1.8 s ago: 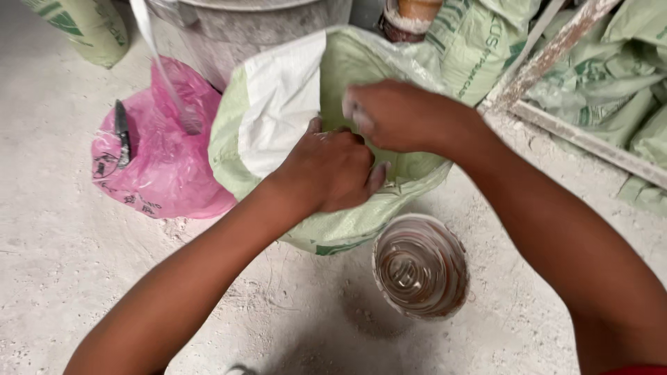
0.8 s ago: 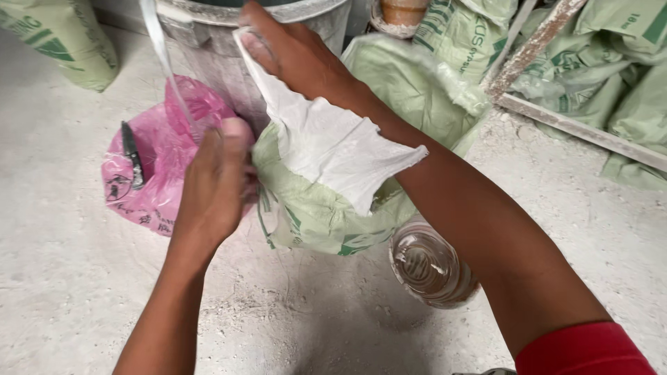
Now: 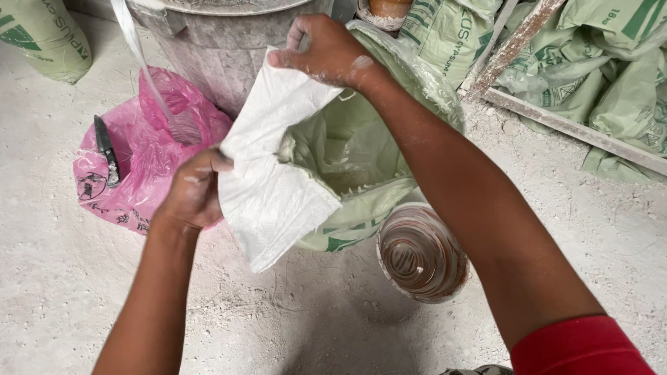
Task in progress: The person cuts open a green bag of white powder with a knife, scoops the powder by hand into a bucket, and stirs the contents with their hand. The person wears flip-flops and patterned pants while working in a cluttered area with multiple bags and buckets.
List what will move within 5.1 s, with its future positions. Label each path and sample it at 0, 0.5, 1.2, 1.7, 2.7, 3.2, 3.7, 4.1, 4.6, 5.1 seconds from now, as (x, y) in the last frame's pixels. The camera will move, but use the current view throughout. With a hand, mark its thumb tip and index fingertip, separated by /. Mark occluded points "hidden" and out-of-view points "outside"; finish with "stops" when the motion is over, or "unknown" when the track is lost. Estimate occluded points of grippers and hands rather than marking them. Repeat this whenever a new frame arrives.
green sack of white powder with a white flap: (333, 161) (334, 156) (345, 158) (328, 166) (329, 181) (341, 189) (338, 192) (337, 183) (337, 190) (330, 203)
left hand: (230, 165)/(266, 147) (222, 184)/(239, 157) (304, 145)/(261, 111) (239, 96)/(250, 93) (274, 185)/(277, 164) (295, 186)/(271, 161) (293, 108)/(295, 121) (271, 140)/(252, 161) (275, 190)/(286, 173) (296, 200)/(271, 190)
right hand: (266, 53)/(295, 47) (408, 159)/(419, 152) (399, 123)/(430, 74) (404, 112)/(398, 110) (390, 111)/(381, 119) (415, 133)/(432, 141) (415, 182)/(410, 182) (433, 161)/(442, 140) (385, 128)/(375, 139) (391, 166)/(408, 176)

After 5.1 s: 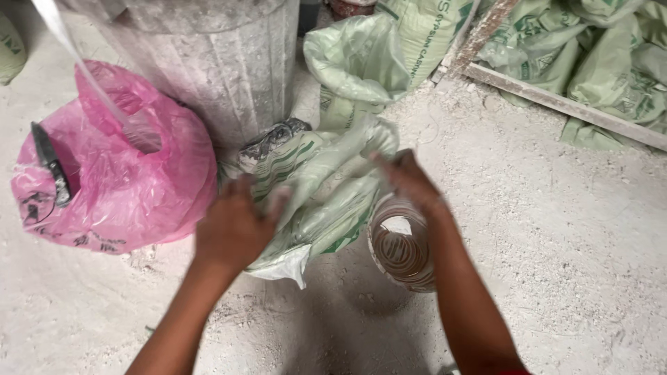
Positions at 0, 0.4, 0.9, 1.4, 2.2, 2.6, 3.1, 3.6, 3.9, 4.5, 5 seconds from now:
green sack of white powder with a white flap: (313, 198) (320, 188) (321, 187) (318, 189) (323, 202) (343, 230) (301, 183) (283, 191) (290, 187) (294, 198) (293, 201)
left hand: (275, 200)/(247, 190) (274, 117)/(277, 127) (274, 163)/(258, 183) (281, 166)/(293, 174) (297, 195)/(291, 200) (311, 216)/(314, 212) (227, 155)/(236, 144) (217, 181)/(195, 176) (240, 156)/(220, 156) (248, 159)/(243, 161) (232, 140)/(228, 146)
right hand: (375, 153)/(393, 162) (368, 170)/(364, 171) (376, 161)/(380, 134) (332, 133)/(335, 141) (363, 175)/(373, 185) (391, 214)/(393, 216) (363, 151)/(366, 139) (329, 156)/(338, 142) (306, 217)/(306, 201) (281, 189)/(289, 178) (272, 228)/(280, 220)

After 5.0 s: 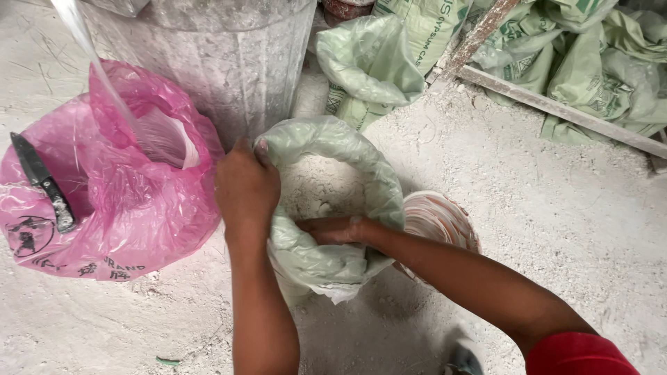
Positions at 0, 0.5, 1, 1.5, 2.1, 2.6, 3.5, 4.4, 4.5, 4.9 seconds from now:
left hand: (263, 146)/(255, 153) (265, 157)/(258, 165) (266, 162)/(258, 168) (276, 152)/(267, 161) (250, 163)/(224, 157) (298, 154)/(274, 146) (319, 169)/(291, 149) (269, 195)/(265, 168) (271, 194)/(266, 167) (268, 176)/(253, 159)
right hand: (295, 237)/(298, 228) (310, 222)/(317, 211) (288, 194)/(298, 191) (299, 223)/(289, 231) (311, 167)/(282, 166) (367, 157)/(342, 151) (422, 229)/(412, 225) (288, 223)/(284, 219) (293, 221)/(286, 220) (295, 187)/(276, 182)

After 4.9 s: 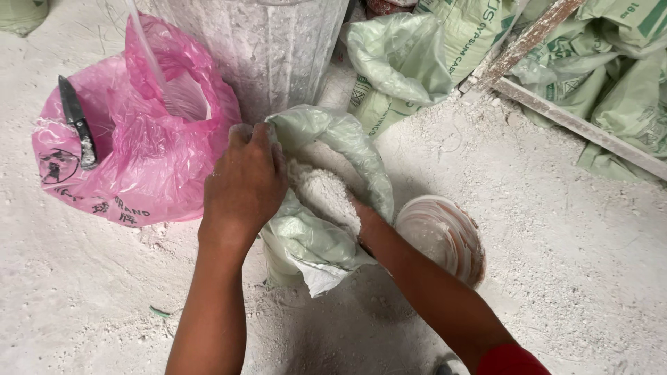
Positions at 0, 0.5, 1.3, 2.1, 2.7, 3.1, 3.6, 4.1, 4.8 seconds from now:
left hand: (278, 147)/(267, 130) (319, 137)/(301, 112) (333, 148)/(305, 124) (287, 176)/(283, 137) (288, 176)/(282, 140) (300, 157)/(284, 131) (326, 138)/(286, 107) (382, 157)/(341, 125) (323, 144)/(279, 115)
right hand: (307, 168)/(290, 162) (385, 159)/(365, 150) (437, 223)/(428, 217) (308, 218)/(309, 212) (290, 208)/(287, 203) (308, 199)/(293, 195) (340, 167)/(319, 157) (431, 223)/(419, 214) (427, 199)/(424, 196)

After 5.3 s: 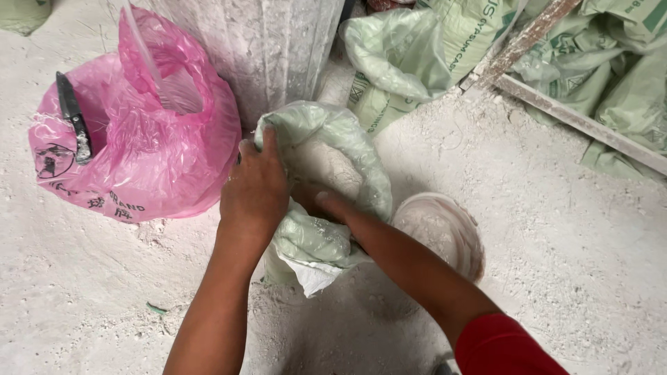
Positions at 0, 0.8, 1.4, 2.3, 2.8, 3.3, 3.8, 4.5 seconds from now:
green sack of white powder with a white flap: (321, 193) (328, 195) outside stops
small plaster-streaked mixing bucket: (437, 241) (437, 241) (437, 241) (437, 241) (428, 251) (443, 282) outside outside
left hand: (275, 167)/(265, 128) (293, 145)/(269, 120) (332, 144)/(307, 110) (386, 167)/(372, 136) (413, 280)/(397, 278) (408, 293)/(400, 300) (573, 297)/(558, 327) outside
right hand: (282, 196)/(283, 191) (297, 173)/(287, 177) (431, 213)/(417, 220) (415, 251)/(414, 252) (457, 230)/(462, 216) (485, 259)/(490, 263) outside outside

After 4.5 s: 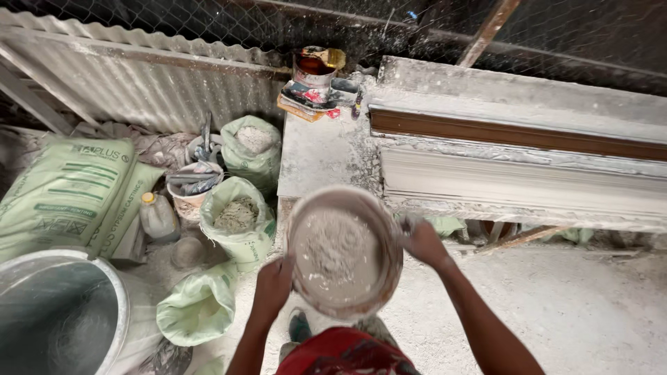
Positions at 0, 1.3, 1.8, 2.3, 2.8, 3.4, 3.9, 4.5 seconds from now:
small plaster-streaked mixing bucket: (343, 252) (303, 158) (307, 159) (310, 163) (310, 156) (307, 157) (304, 160) (304, 153)
left hand: (291, 256)/(297, 277) (292, 199)/(296, 208) (280, 166)/(255, 168) (285, 168)/(263, 170) (286, 165)/(263, 165) (280, 167)/(258, 167) (274, 169)/(255, 170) (274, 169)/(255, 170)
right hand: (391, 234)/(397, 232) (309, 123)/(303, 112) (333, 153)/(326, 139) (340, 157)/(336, 143) (337, 146)/(328, 133) (333, 155)/(323, 138) (330, 161)/(322, 145) (327, 159)/(321, 145)

